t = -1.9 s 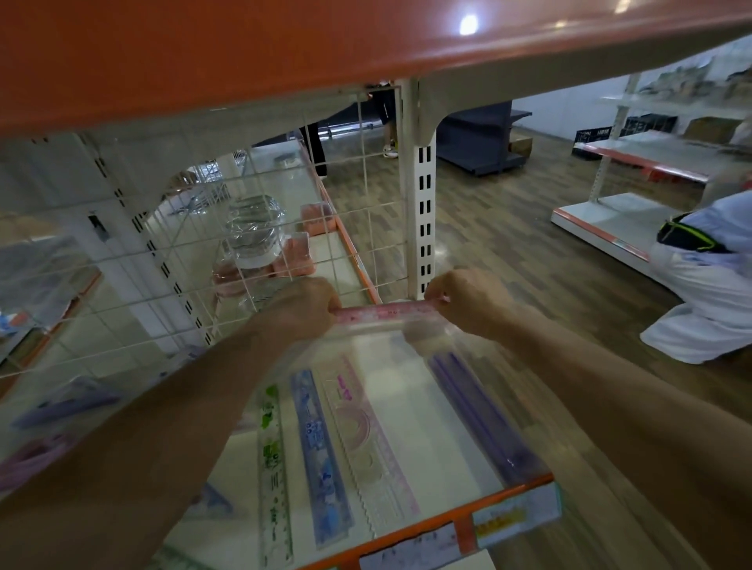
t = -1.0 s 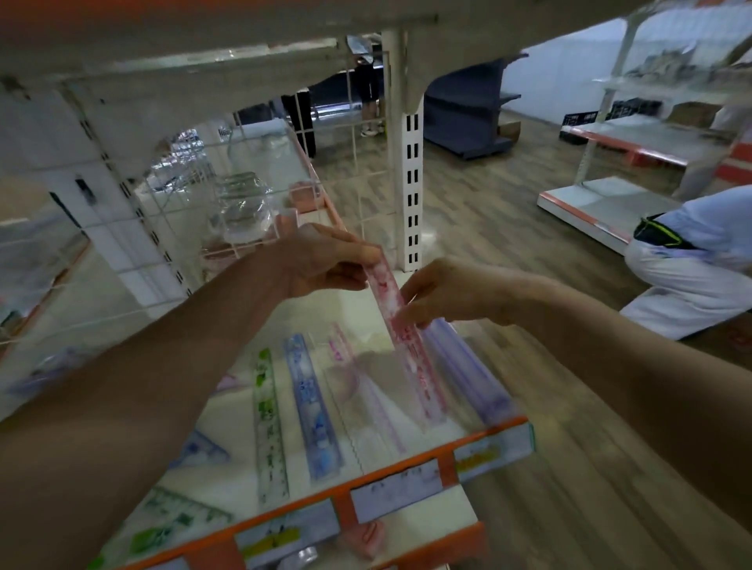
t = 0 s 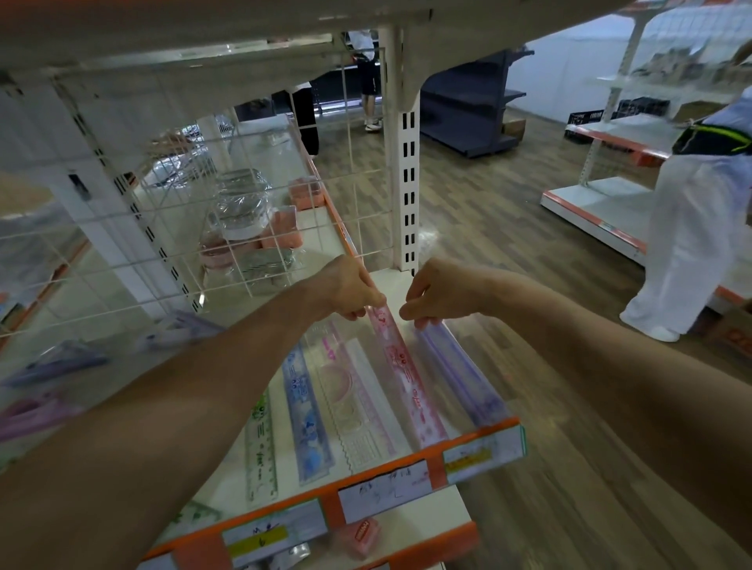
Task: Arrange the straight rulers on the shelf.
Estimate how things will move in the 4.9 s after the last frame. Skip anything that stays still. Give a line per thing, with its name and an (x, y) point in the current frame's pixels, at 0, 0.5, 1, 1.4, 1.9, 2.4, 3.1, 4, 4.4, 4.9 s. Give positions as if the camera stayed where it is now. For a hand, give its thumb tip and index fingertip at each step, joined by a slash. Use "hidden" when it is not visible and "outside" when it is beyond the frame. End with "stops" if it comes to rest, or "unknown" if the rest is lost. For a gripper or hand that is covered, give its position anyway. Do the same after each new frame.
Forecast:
blue patterned ruler: (303, 408) (303, 408) (303, 408) (303, 408) (303, 408) (303, 408) (303, 408) (312, 392) (265, 330) (273, 280)
left hand: (383, 300)/(378, 300) (384, 314)/(380, 320) (291, 313)/(300, 317) (303, 330)/(312, 314) (347, 374)/(334, 320) (356, 409)/(347, 360) (261, 335)/(273, 306) (282, 296)/(296, 308) (306, 287)/(312, 291) (310, 274)/(317, 270)
right hand: (403, 308)/(412, 321) (402, 300)/(401, 308) (320, 319)/(314, 311) (323, 346)/(323, 322) (340, 339)/(338, 324) (381, 353)/(372, 367) (281, 342)/(283, 320) (282, 303)/(280, 297) (289, 250)/(296, 252) (290, 238)/(278, 222)

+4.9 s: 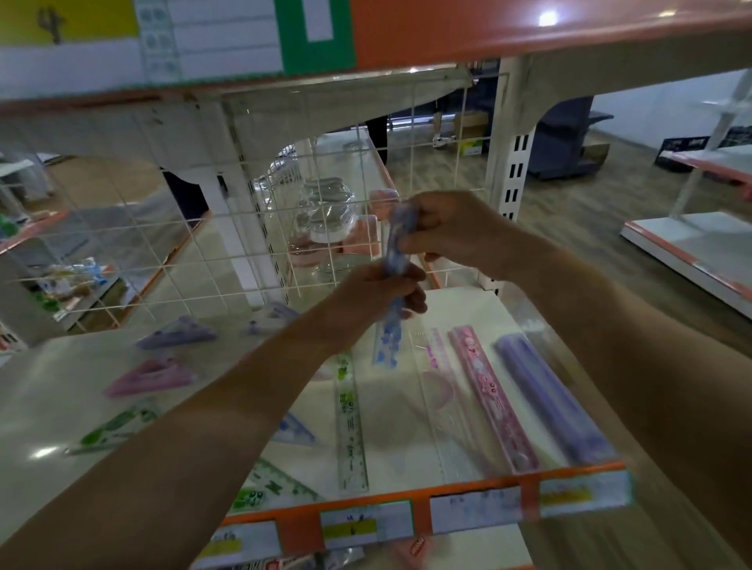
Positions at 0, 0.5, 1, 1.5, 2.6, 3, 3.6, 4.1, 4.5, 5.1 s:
blue patterned ruler: (395, 286) (374, 290) (402, 269) (434, 302) (393, 292) (393, 366) (404, 407) (404, 411) stops
left hand: (412, 284)/(422, 280) (394, 284)/(404, 283) (395, 282)/(395, 292) (391, 296)/(395, 306) (381, 301)/(391, 291) (387, 357)/(386, 353) (361, 349)/(360, 347) (339, 320)/(347, 322) (315, 322)/(325, 325) (356, 442)/(353, 404)
right hand: (403, 248)/(396, 232) (382, 244)/(349, 211) (446, 234)/(441, 206) (467, 297)/(458, 303) (395, 241)/(383, 226) (372, 300)/(362, 277) (382, 334)/(380, 326) (390, 345)/(391, 340) (337, 342)/(345, 341) (338, 366)/(346, 362)

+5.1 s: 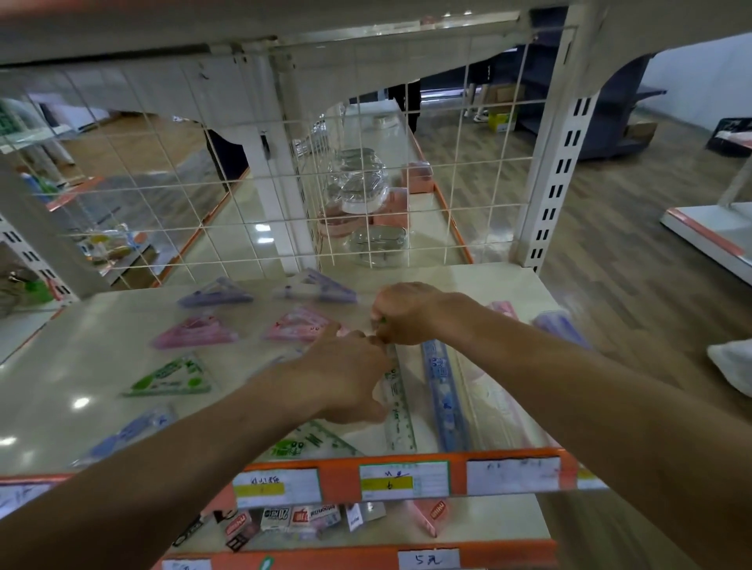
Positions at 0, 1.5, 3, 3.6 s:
clear ruler with green print: (396, 391) (400, 283) (402, 392) (403, 415)
left hand: (392, 405)/(388, 370) (377, 290)/(386, 298) (399, 352)/(401, 321) (435, 377)/(434, 332)
right hand: (373, 332)/(381, 329) (433, 258)/(413, 248) (402, 309)/(387, 297) (502, 310)/(475, 304)

